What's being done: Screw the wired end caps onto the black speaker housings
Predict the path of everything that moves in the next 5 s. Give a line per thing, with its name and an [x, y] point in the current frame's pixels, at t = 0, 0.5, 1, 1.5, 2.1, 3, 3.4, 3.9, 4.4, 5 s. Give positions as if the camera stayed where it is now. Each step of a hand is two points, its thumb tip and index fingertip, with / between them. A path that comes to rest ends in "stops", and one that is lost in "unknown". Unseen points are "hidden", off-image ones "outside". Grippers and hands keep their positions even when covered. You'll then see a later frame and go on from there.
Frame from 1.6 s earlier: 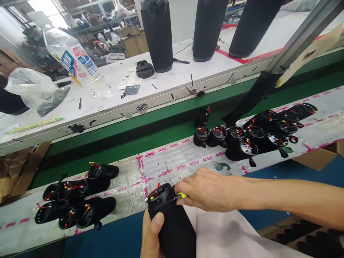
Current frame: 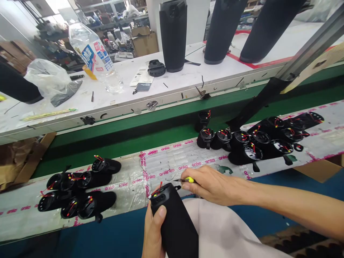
yellow and black utility knife: [189, 181] [187, 183] [188, 194] [187, 198] [192, 171] [190, 119] [193, 126] [204, 157] [195, 185] [194, 192]
black speaker housing with wires: [175, 222] [178, 219] [178, 218] [178, 220] [175, 217] [151, 156] stops
black speaker housing with wires: [203, 120] [203, 120] [203, 120] [203, 120] [203, 120] [193, 119] [179, 136] [186, 193] [182, 205] [183, 213]
left hand: [162, 200]/[160, 185] [173, 203]/[170, 184] [176, 202]/[160, 180] [176, 202]/[158, 185] [162, 194]/[157, 183] [153, 157]/[137, 155] [164, 165]/[159, 159] [173, 184]/[182, 170] [179, 194]/[165, 179] [184, 201]/[163, 185]
right hand: [183, 185]/[183, 186] [179, 192]/[177, 186] [183, 201]/[192, 192] [182, 201]/[189, 193] [181, 175]/[186, 180] [185, 126]/[187, 120] [186, 135]/[189, 131] [194, 172]/[189, 160] [192, 189]/[200, 188] [199, 191]/[198, 191]

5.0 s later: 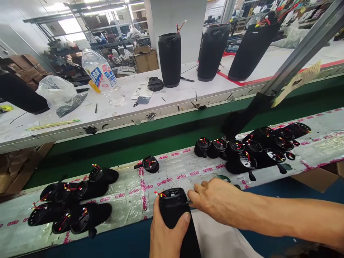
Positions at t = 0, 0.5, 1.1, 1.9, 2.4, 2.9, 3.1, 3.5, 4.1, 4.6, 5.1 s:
yellow and black utility knife: [191, 202] [193, 195] [197, 194] [186, 210] [186, 213] hidden hidden hidden hidden [185, 195] [177, 209]
black speaker housing with wires: [179, 222] [182, 224] [184, 227] [176, 233] [181, 234] [189, 232] [190, 230] [193, 229] [195, 226] [187, 227] [177, 224]
left hand: [182, 211]/[161, 195] [175, 207]/[163, 192] unknown
right hand: [196, 201]/[196, 201] [187, 206]/[182, 190] [189, 195]/[186, 192] [185, 209]/[189, 207] [196, 207]/[195, 210] [186, 213]/[190, 207] [185, 213]/[192, 208] [192, 207]/[191, 209] [181, 210]/[184, 203] [181, 200]/[182, 196] [177, 215]/[182, 213]

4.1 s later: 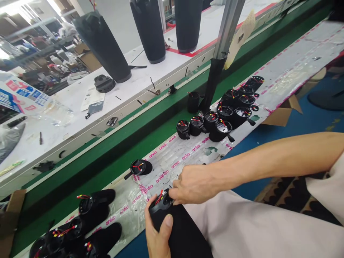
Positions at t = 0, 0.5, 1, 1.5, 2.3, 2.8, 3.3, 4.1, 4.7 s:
yellow and black utility knife: hidden [174, 189] [173, 205] [173, 206] [176, 193] [173, 194] [171, 222] [176, 182] [183, 130]
black speaker housing with wires: [178, 226] [173, 229] [170, 229] [168, 229] [166, 233] [169, 228] [158, 218] [148, 208] [137, 187]
left hand: [165, 209]/[153, 196] [159, 211]/[148, 196] [160, 209]/[142, 204] [163, 208]/[142, 208] [147, 218]/[140, 207] [139, 217]/[148, 196] unknown
right hand: [175, 204]/[177, 195] [170, 197]/[173, 190] [173, 211]/[178, 205] [181, 209]/[180, 209] [178, 197]/[178, 195] [171, 203]/[177, 202] [172, 224]/[173, 217] [179, 184]/[179, 182] [181, 137]/[181, 131]

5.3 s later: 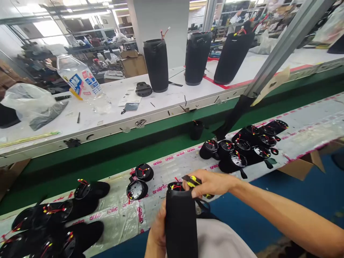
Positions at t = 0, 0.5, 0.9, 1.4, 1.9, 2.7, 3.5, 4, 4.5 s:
yellow and black utility knife: [196, 183] [190, 206] [188, 212] [187, 216] [185, 216] [183, 222] [182, 204] [182, 208] [183, 212]
black speaker housing with wires: [181, 221] [173, 233] [174, 238] [175, 239] [172, 239] [171, 244] [175, 240] stops
left hand: [165, 199]/[182, 192] [170, 221]/[166, 199] [173, 223]/[159, 203] [174, 226]/[155, 204] [172, 225]/[156, 205] [171, 230]/[147, 211] [163, 225]/[150, 208] [163, 222]/[161, 201] [168, 224]/[162, 204]
right hand: [189, 197]/[189, 192] [188, 212]/[193, 206] [186, 214]/[192, 207] [203, 211]/[196, 215] [181, 223]/[190, 214] [191, 216]/[191, 219] [174, 212]/[177, 206] [180, 215]/[186, 209] [182, 215]/[189, 210]

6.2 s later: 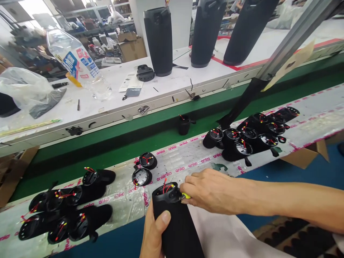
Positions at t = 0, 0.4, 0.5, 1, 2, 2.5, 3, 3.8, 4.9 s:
yellow and black utility knife: [185, 196] [186, 197] [186, 198] [183, 198] [176, 201] [175, 199] [176, 198] [183, 188] [166, 129]
black speaker housing with wires: hidden [178, 224] [178, 224] [175, 223] [166, 218] [169, 221] [171, 226] [171, 224] [156, 173]
black speaker housing with wires: [184, 125] [184, 125] [184, 125] [184, 125] [184, 125] [184, 125] [184, 125] [184, 125] [166, 122]
right hand: [183, 201]/[190, 196] [185, 198]/[192, 194] [185, 200]/[190, 195] [180, 201]/[188, 199] [185, 203]/[181, 207] [172, 200]/[181, 197] [179, 196]/[183, 195] [179, 191]/[179, 185] [164, 134]/[165, 129]

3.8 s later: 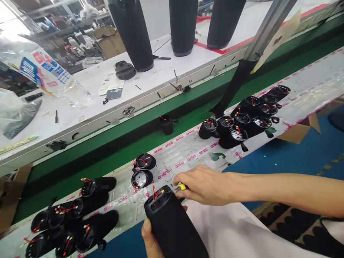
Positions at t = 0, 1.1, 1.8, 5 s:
yellow and black utility knife: [182, 187] [159, 127] [190, 147] [188, 191]
black speaker housing with wires: [174, 225] [155, 174] stops
black speaker housing with wires: [167, 125] [157, 121] [177, 176] [190, 223]
left hand: [144, 215]/[168, 198] [157, 174]/[148, 169] [155, 172]/[168, 155] [158, 211]/[161, 192]
right hand: [178, 191]/[177, 184] [158, 133]/[158, 128] [185, 161]/[178, 156] [189, 188]/[191, 185]

